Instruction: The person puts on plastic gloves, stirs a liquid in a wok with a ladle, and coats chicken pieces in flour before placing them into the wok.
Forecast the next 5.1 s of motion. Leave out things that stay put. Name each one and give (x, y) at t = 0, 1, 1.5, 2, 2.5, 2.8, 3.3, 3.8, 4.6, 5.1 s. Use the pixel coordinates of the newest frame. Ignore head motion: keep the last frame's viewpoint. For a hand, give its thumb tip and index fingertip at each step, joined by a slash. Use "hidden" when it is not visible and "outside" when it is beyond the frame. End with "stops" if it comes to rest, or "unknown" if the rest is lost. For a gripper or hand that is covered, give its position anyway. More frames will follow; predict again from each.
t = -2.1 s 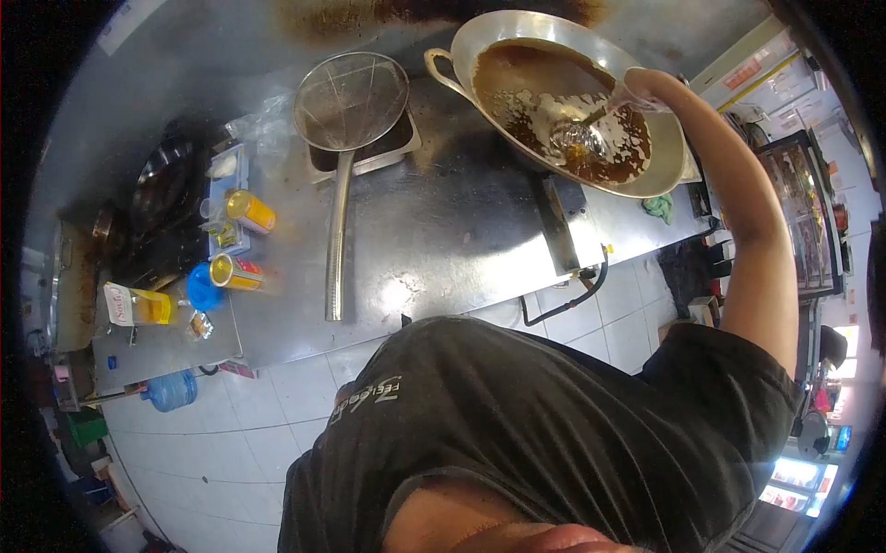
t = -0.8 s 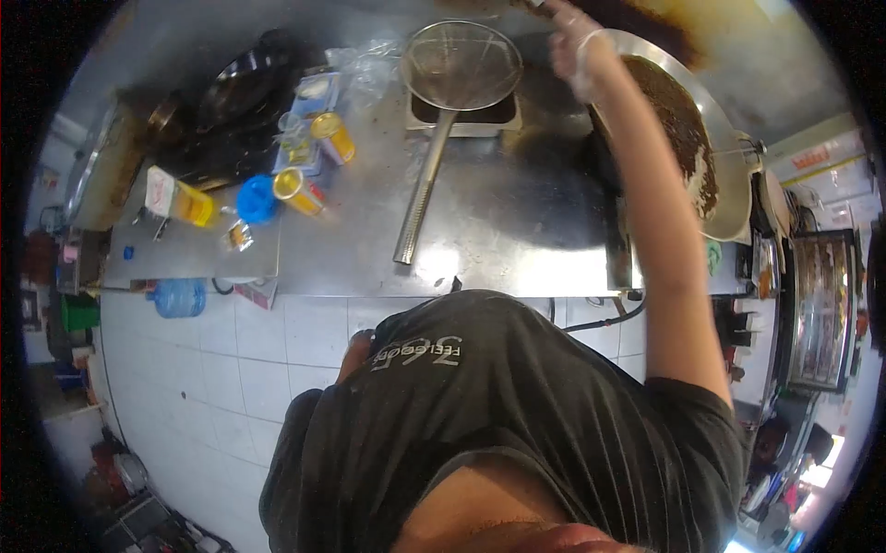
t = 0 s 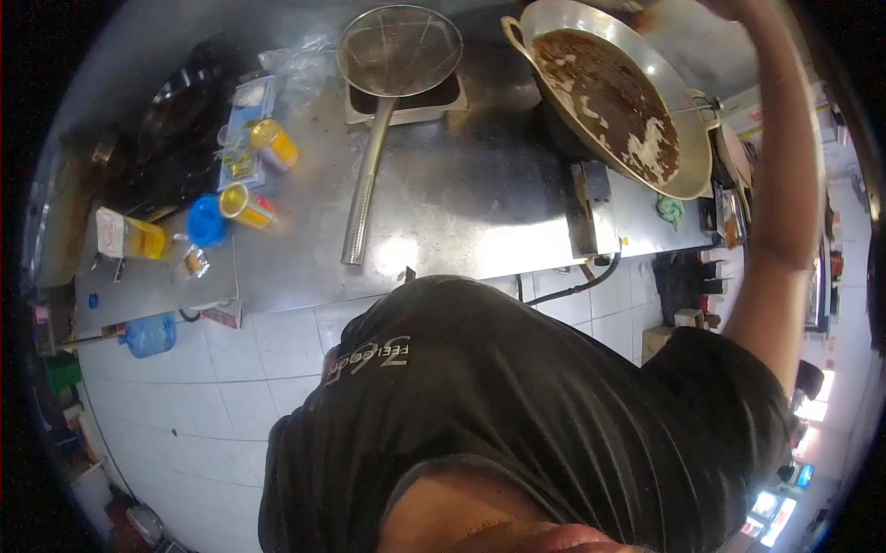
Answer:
small mesh skimmer ladle: hidden (634, 93) (591, 9) (381, 49) (471, 71) (526, 93) (608, 137) (620, 60) (657, 124) (656, 163)
right hand: (679, 0)/(689, 3) (663, 88)/(663, 88) (651, 48)/(645, 40) (439, 82)/(427, 79) (511, 20)/(511, 24) (727, 63)/(720, 57) (659, 119)/(664, 123) (652, 86)/(651, 87) (744, 97)/(744, 93) (697, 140)/(701, 135)

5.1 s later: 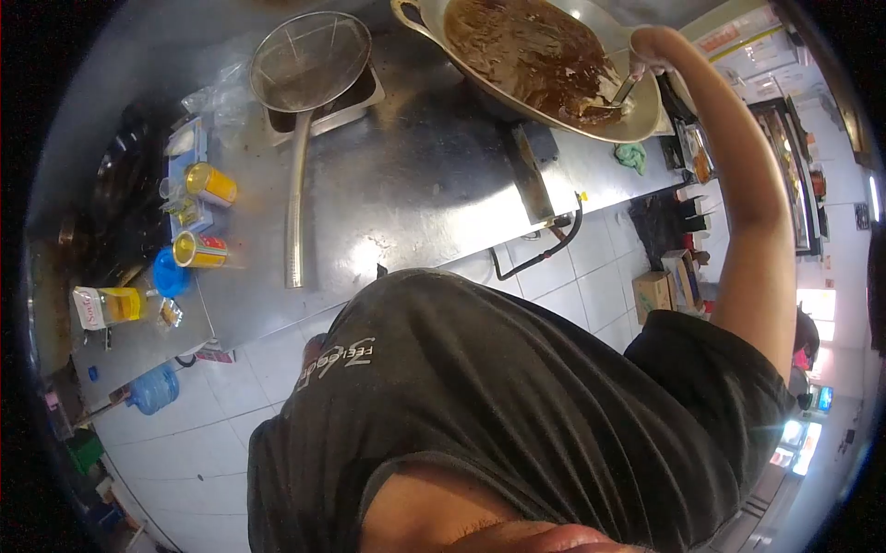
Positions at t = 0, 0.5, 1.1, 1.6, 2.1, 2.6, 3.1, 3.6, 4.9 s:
small mesh skimmer ladle: (601, 109) (549, 20) outside (304, 78) (305, 65) stops
steel tray of seasoned flour: hidden hidden hidden hidden hidden (624, 540) (624, 540) (634, 533) (605, 530)
left hand: (327, 345)/(326, 341) (331, 354)/(330, 350) (323, 354)/(322, 351) (303, 383)/(303, 379) (309, 376)/(308, 373) (440, 327)/(439, 322) (627, 414)/(622, 408) (671, 495)/(668, 490) (624, 548)/(621, 543)
right hand: (637, 76)/(642, 71) (593, 37)/(595, 36) outside (316, 112)/(323, 93) (406, 241)/(446, 174) (624, 434)/(606, 416) (589, 537)/(587, 535) outside (601, 503)/(591, 490)

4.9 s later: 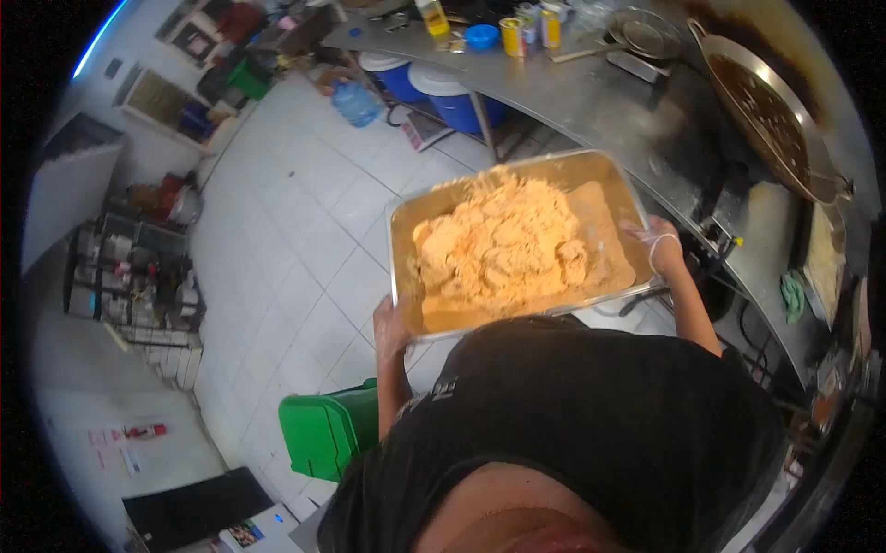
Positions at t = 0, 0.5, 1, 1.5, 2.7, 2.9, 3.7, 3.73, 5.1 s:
steel tray of seasoned flour: (519, 245) (489, 264) (498, 270) stops
floured chicken piece: hidden hidden hidden hidden (525, 290) (526, 293) (492, 292) (493, 295) (508, 308)
left hand: (409, 293)/(411, 298) (389, 300)/(397, 300) (404, 327)/(402, 324) (447, 328)/(433, 314) (461, 317)/(469, 303) (460, 320)/(463, 302) (467, 293)/(484, 292) (468, 294)/(486, 293) (501, 319)/(500, 309)
right hand: (623, 227)/(636, 224) (594, 278)/(609, 270) (613, 272)/(631, 265) (540, 281)/(547, 251) (544, 297)/(546, 271) (542, 297)/(548, 274) (480, 318)/(481, 289) (482, 319)/(482, 292) (524, 311)/(521, 305)

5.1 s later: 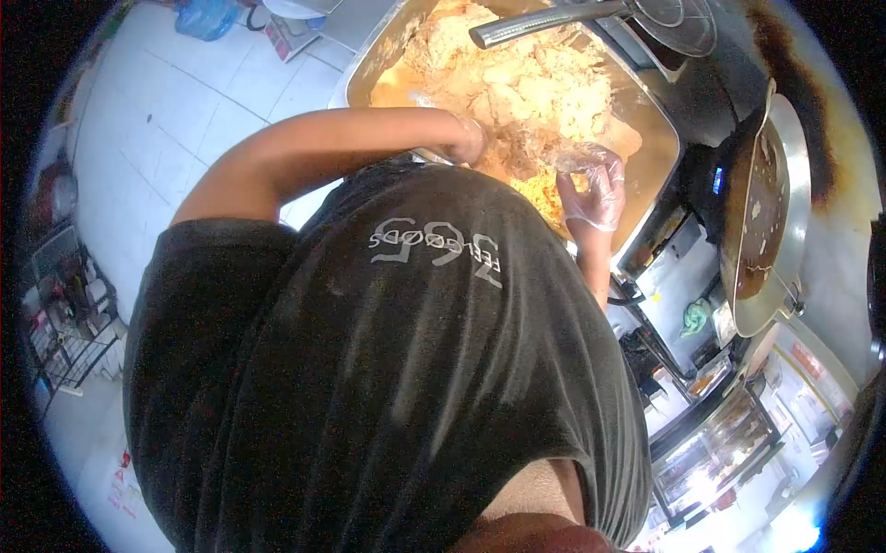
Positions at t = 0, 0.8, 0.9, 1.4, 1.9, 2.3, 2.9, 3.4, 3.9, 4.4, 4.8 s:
floured chicken piece: (547, 152) (546, 159) (547, 156) (536, 151) (543, 150) (564, 152) (680, 165) (739, 212) (744, 223) stops
floured chicken piece: hidden hidden hidden hidden hidden hidden hidden hidden hidden (569, 122) (582, 144)
left hand: (468, 164)/(471, 154) (544, 134)/(539, 113) (540, 125)/(538, 108) (543, 109)/(548, 102) (526, 136)/(534, 107) (457, 108)/(457, 85) (444, 117)/(443, 99) (446, 109)/(440, 83) (494, 111)/(469, 86) (551, 138)/(536, 97) (497, 114)/(507, 82)
right hand: (562, 171)/(574, 162) (551, 172)/(558, 163) (554, 168)/(560, 158) (527, 157)/(556, 143) (563, 157)/(562, 136) (588, 160)/(585, 138) (723, 180)/(730, 168) (766, 219)/(769, 206) (620, 129)/(622, 145) (559, 120)/(578, 114) (579, 145)/(586, 131)

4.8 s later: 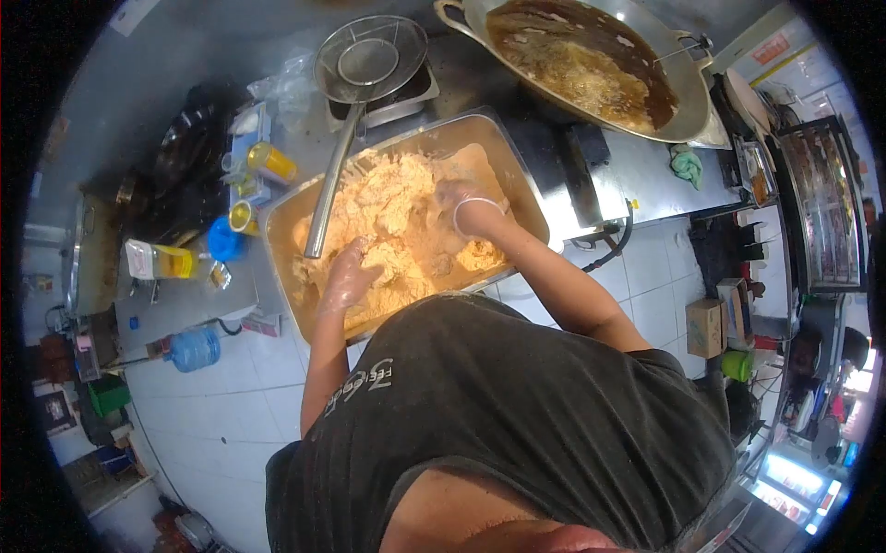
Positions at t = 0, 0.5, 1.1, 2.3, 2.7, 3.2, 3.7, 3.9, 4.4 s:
floured chicken piece: (446, 207) (435, 204) (439, 194) (683, 88) (644, 98) hidden hidden hidden hidden
floured chicken piece: (377, 257) (374, 278) (363, 284) (616, 35) (572, 56) hidden hidden hidden hidden
floured chicken piece: hidden hidden hidden hidden hidden hidden (470, 229) (476, 229) (445, 240)
floured chicken piece: hidden hidden hidden hidden hidden hidden hidden (424, 242) (386, 253)
left hand: (381, 265)/(365, 241) (366, 277)/(356, 262) (357, 289)/(359, 272) (638, 16)/(619, 8) (588, 26)/(579, 19) (410, 257)/(384, 266) (448, 259)/(431, 244) (425, 257)/(423, 235) (384, 265)/(381, 247)
right hand: (440, 215)/(437, 199) (441, 202)/(428, 184) (438, 201)/(431, 192) (675, 65)/(671, 53) (632, 52)/(626, 36) (494, 234)/(489, 223) (485, 220)/(481, 212) (483, 224)/(479, 207) (468, 243)/(449, 221)

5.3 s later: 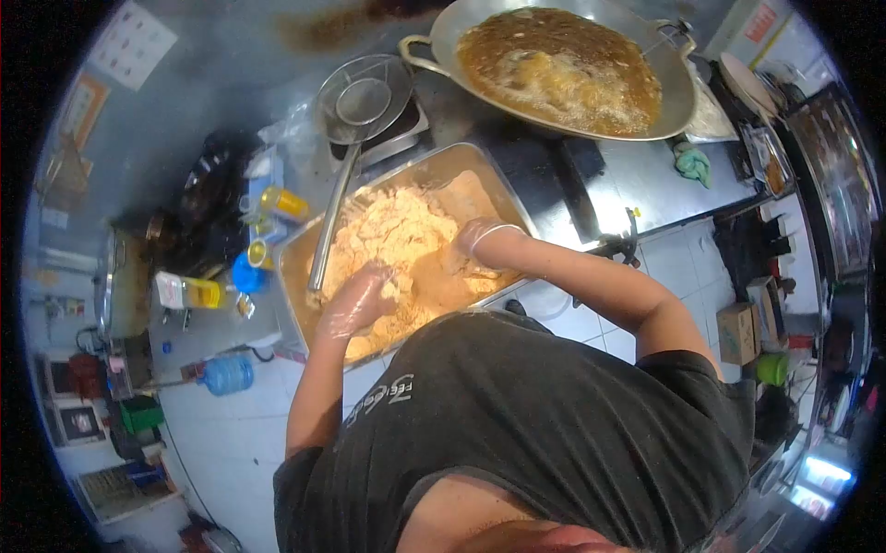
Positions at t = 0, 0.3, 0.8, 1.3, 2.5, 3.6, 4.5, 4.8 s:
floured chicken piece: (454, 260) (431, 248) (422, 215) (572, 36) hidden hidden hidden hidden
floured chicken piece: (395, 289) (394, 277) (396, 251) (518, 25) hidden hidden hidden hidden
floured chicken piece: hidden hidden hidden hidden hidden (419, 228) (639, 99) (618, 106)
floured chicken piece: hidden hidden hidden hidden hidden (373, 252) (529, 67) (538, 88)
left hand: (391, 302)/(391, 274) (392, 293)/(393, 266) (384, 244)/(382, 220) (504, 2)/outside (374, 256)/(354, 266) (367, 248)/(363, 232) (528, 47)/(526, 38) (533, 52)/(529, 39)
right hand: (484, 250)/(478, 245) (441, 238)/(430, 233) (448, 201)/(432, 188) (558, 10)/(558, 1) (412, 206)/(427, 196) (422, 229)/(417, 220) (649, 97)/(640, 75) (605, 71)/(593, 50)

